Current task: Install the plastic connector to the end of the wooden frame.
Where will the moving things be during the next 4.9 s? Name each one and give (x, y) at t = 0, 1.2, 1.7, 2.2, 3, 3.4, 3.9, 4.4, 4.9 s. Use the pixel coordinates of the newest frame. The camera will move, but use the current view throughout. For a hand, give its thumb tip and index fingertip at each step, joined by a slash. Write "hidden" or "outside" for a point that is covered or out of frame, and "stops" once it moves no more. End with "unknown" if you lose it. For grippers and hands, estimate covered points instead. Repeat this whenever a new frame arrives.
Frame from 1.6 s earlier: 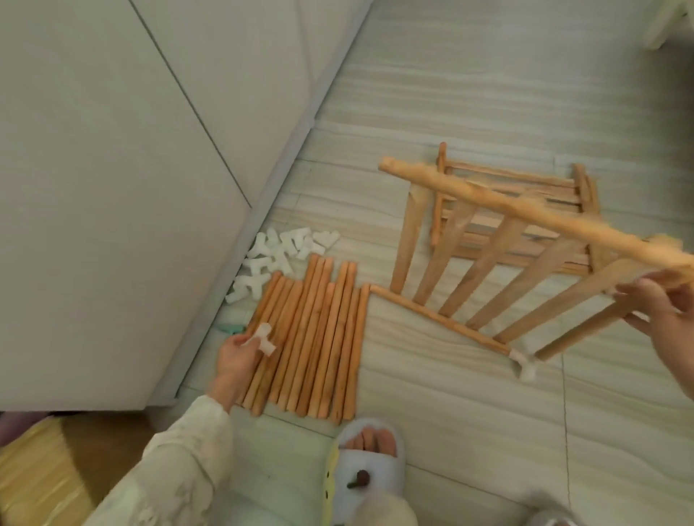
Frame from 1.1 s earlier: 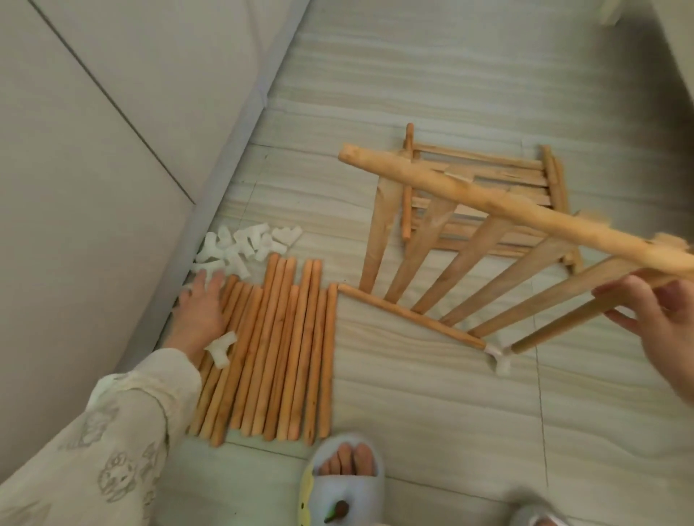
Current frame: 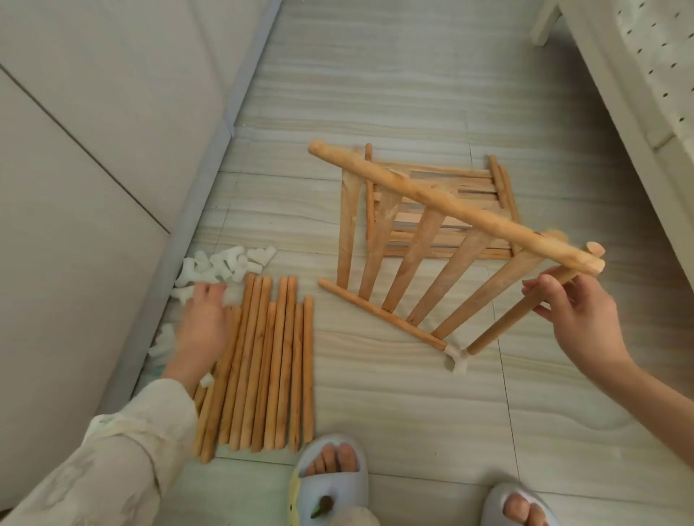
slatted wooden frame: (428, 255) (420, 299) (463, 337) (440, 331) (430, 319) (427, 319) (421, 318) (419, 319) (417, 313)
round wooden stick: (526, 306) (586, 371) (641, 368) (641, 368) (641, 368) (641, 368) (641, 367) (620, 366) (619, 363)
white four-way plastic connector: (206, 295) (664, 271) (663, 288) outside (678, 294) (661, 302) (670, 305) (657, 313) (653, 318)
white three-way plastic connector: (458, 358) (569, 418) stops
left hand: (221, 306)/(218, 288) (670, 283)/(651, 251) (681, 295)/(688, 242) (664, 330)/(646, 270) (612, 320)/(583, 299) (606, 316)/(576, 297) (595, 312)/(564, 294) (581, 306)/(556, 292) (586, 299)/(560, 282)
right hand: (541, 273)/(533, 278) (564, 340)/(549, 327) outside/(683, 246) outside outside/(686, 274) (666, 295)/(664, 287) (663, 281)/(656, 293) (636, 292)/(614, 297) (638, 279)/(620, 292)

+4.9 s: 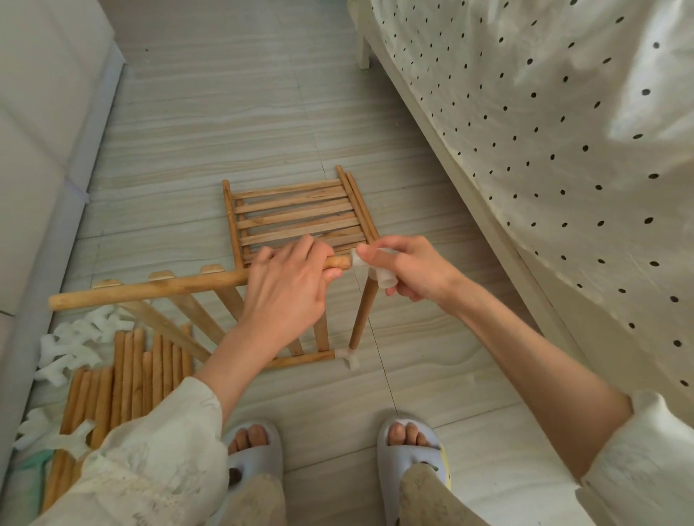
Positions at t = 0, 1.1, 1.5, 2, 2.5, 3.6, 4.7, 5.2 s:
slatted wooden frame: (233, 317) (235, 315) (275, 298) (275, 298) (275, 298) (266, 291) (255, 288) (260, 298)
round wooden stick: (364, 307) (356, 307) (359, 315) (361, 316) (362, 323) (362, 333) (342, 342) (342, 342)
white four-way plastic connector: (375, 268) (366, 251) (367, 269) (406, 159) (363, 236) (386, 264) (380, 271) (389, 268)
left hand: (335, 267)/(323, 260) (334, 268)/(325, 263) (380, 295)/(395, 232) (440, 156)/(422, 159) (388, 221)/(359, 247) (382, 258)/(389, 256) (358, 272)/(343, 273) (353, 292)/(358, 275)
right hand: (353, 244)/(355, 255) (387, 259)/(364, 250) (350, 280)/(354, 287) (346, 288)/(354, 296) (347, 296)/(360, 304) (348, 303)/(352, 293) (367, 289)/(374, 251) (378, 275)/(392, 260)

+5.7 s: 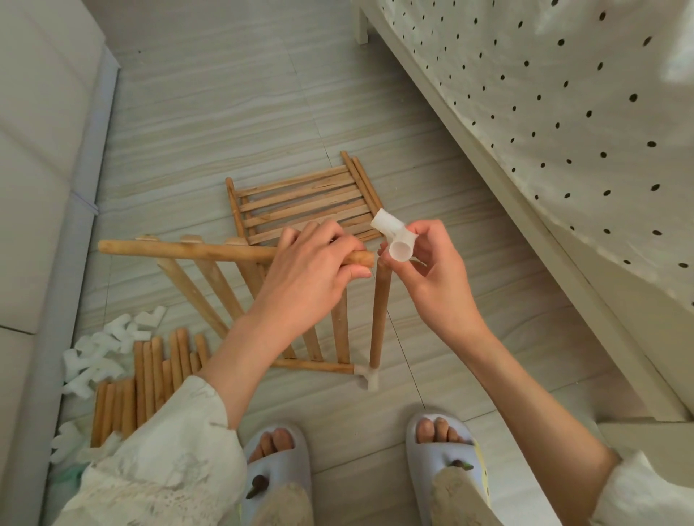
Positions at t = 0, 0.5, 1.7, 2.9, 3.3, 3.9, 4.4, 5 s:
slatted wooden frame: (258, 304) (250, 307) (258, 327) (253, 311) (384, 282) (335, 325) (350, 374) (411, 466)
round wooden stick: (380, 312) (380, 312) (389, 320) (381, 301) (462, 132) hidden hidden (469, 412)
white four-way plastic connector: (395, 234) (394, 248) (396, 270) (399, 246) (630, 186) hidden hidden hidden
white three-way plastic connector: (369, 376) (369, 376) (369, 376) (369, 376) (238, 45) hidden hidden hidden
left hand: (372, 267)/(365, 243) (362, 265)/(353, 248) (383, 293)/(365, 279) (358, 246)/(358, 229) (272, 147)/(289, 138) unknown
right hand: (382, 252)/(397, 236) (393, 262)/(386, 232) (395, 218)/(390, 259) (422, 230)/(380, 253) (382, 114)/(376, 104) unknown

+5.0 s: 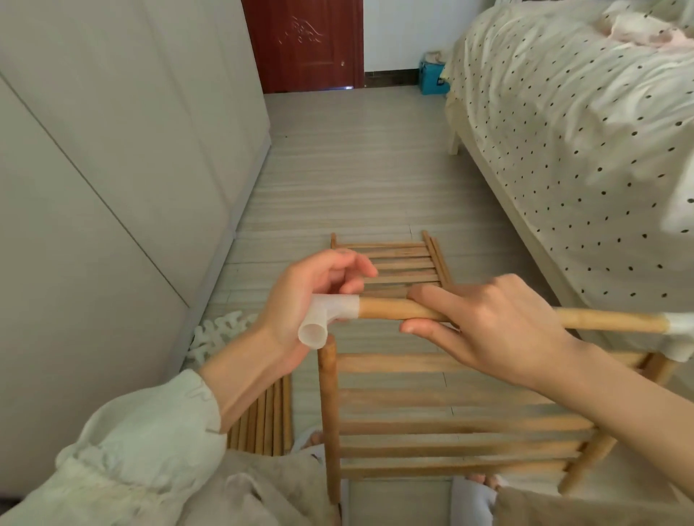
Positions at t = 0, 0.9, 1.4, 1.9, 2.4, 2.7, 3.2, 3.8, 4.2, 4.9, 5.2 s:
slatted wooden frame: (466, 412) (466, 432) (450, 395) (460, 463) (452, 386) (455, 393) (471, 390) (478, 392) (464, 377) (442, 383) (432, 401)
round wooden stick: (510, 314) (506, 332) (489, 346) (483, 368) (466, 329) (469, 332) (433, 305) (413, 311) (383, 303) (416, 301) (429, 319)
white four-way plastic connector: (679, 331) (678, 366) (677, 387) outside (641, 383) (661, 386) (653, 345) (636, 315) (620, 317) (596, 319) (612, 356)
white three-way plastic connector: (325, 316) (345, 316) (347, 342) (370, 361) (363, 328) (367, 334) (377, 311) (382, 322) (383, 312) (347, 320) (344, 333)
left hand: (353, 254)/(374, 275) (361, 263)/(382, 274) (372, 294)/(387, 292) (384, 318)/(409, 313) (368, 289)/(382, 297) (365, 302)/(385, 318) (364, 304)/(387, 322) (380, 338)/(390, 339) (360, 321)/(374, 330) (351, 322)/(347, 304) (356, 317)/(346, 307)
right hand: (404, 311)/(415, 303) (410, 324)/(424, 325) (399, 346)/(427, 343) (406, 361)/(431, 370) (401, 327)/(419, 331) (397, 330)/(412, 329) (360, 308)/(379, 314) (361, 326)/(380, 325) (353, 316)/(367, 317) (358, 314)/(368, 314) (356, 326)/(367, 326)

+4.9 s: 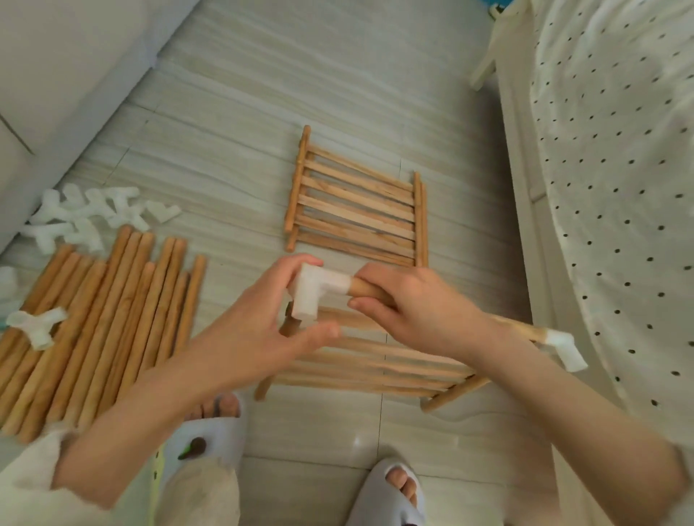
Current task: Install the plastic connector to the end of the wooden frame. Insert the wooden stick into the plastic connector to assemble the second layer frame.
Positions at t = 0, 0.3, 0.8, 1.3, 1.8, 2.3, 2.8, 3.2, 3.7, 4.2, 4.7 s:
slatted wooden frame: (380, 358) (362, 373) (355, 385) (354, 382) (363, 380) (374, 332) (374, 332) (374, 332) (374, 332) (374, 332) (369, 357)
round wooden stick: (447, 310) (451, 341) (449, 369) (453, 358) (451, 356) (432, 345) (371, 343) (378, 325) (393, 320) (392, 332) (369, 348)
white four-way plastic connector: (564, 347) (559, 386) (529, 394) (527, 389) (542, 382) (448, 285) (448, 285) (448, 285) (448, 285) (448, 285) (433, 289)
white three-way plastic connector: (314, 287) (295, 300) (269, 310) (275, 292) (270, 297) (120, 274) (103, 329) (268, 222) stops
left hand: (338, 322)/(331, 273) (347, 311)/(327, 277) (326, 318)/(307, 312) (333, 301)/(314, 308) (305, 290)/(296, 321) (151, 262)/(131, 287) (121, 340)/(112, 331) (155, 291)/(153, 282) (305, 300)/(313, 295) (292, 305)/(296, 303) (281, 383)/(275, 364)
right hand: (345, 299)/(353, 294) (334, 315)/(346, 311) (337, 342)/(359, 328) (342, 324)/(364, 313) (331, 322)/(357, 325) (325, 324)/(352, 324) (290, 339)/(309, 333) (298, 318)/(310, 314) (322, 318)/(320, 307) (347, 325)/(350, 324) (348, 342)/(338, 309)

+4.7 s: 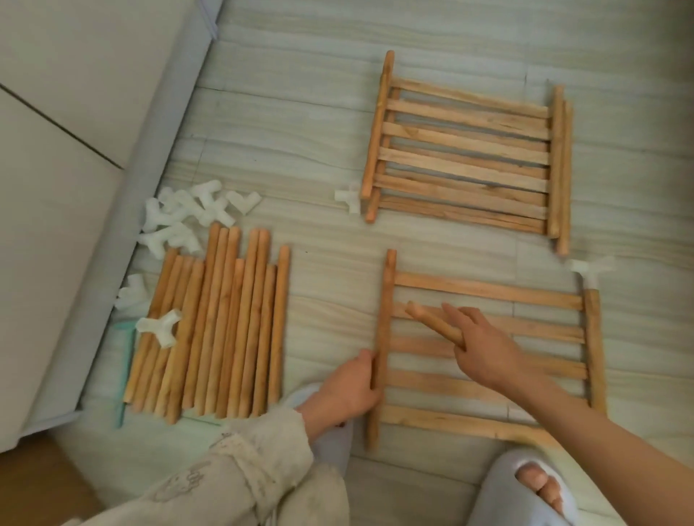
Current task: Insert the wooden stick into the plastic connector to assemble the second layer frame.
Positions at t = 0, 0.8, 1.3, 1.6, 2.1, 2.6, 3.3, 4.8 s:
slatted wooden frame: (488, 358) (461, 376) (461, 376) (461, 376) (461, 376) (461, 376) (461, 376) (471, 377)
round wooden stick: (488, 350) (463, 378) (439, 375) (429, 363) (417, 343) (406, 348) (425, 335) (415, 325)
white four-way plastic connector: (591, 270) (521, 255) stops
white branched plastic connector: (159, 326) (172, 300) (332, 285) (326, 256) (347, 221) stops
white corner plastic connector: (244, 202) (244, 202) (244, 202) (244, 202) (248, 202) (312, 269) (325, 281) (353, 284)
left hand: (379, 385)/(372, 360) (159, 301)/(160, 291) (319, 280)/(328, 269) (316, 250)/(318, 234) (245, 214)/(236, 182) (314, 270)/(307, 268) (333, 278)/(323, 264) (367, 285)/(370, 267)
right hand: (457, 341)/(442, 297) (410, 356)/(400, 325) (392, 353)/(388, 333) (382, 330)/(381, 318) (361, 315)/(365, 308) (339, 330)/(356, 308) (363, 320)/(374, 305) (386, 309)/(377, 302)

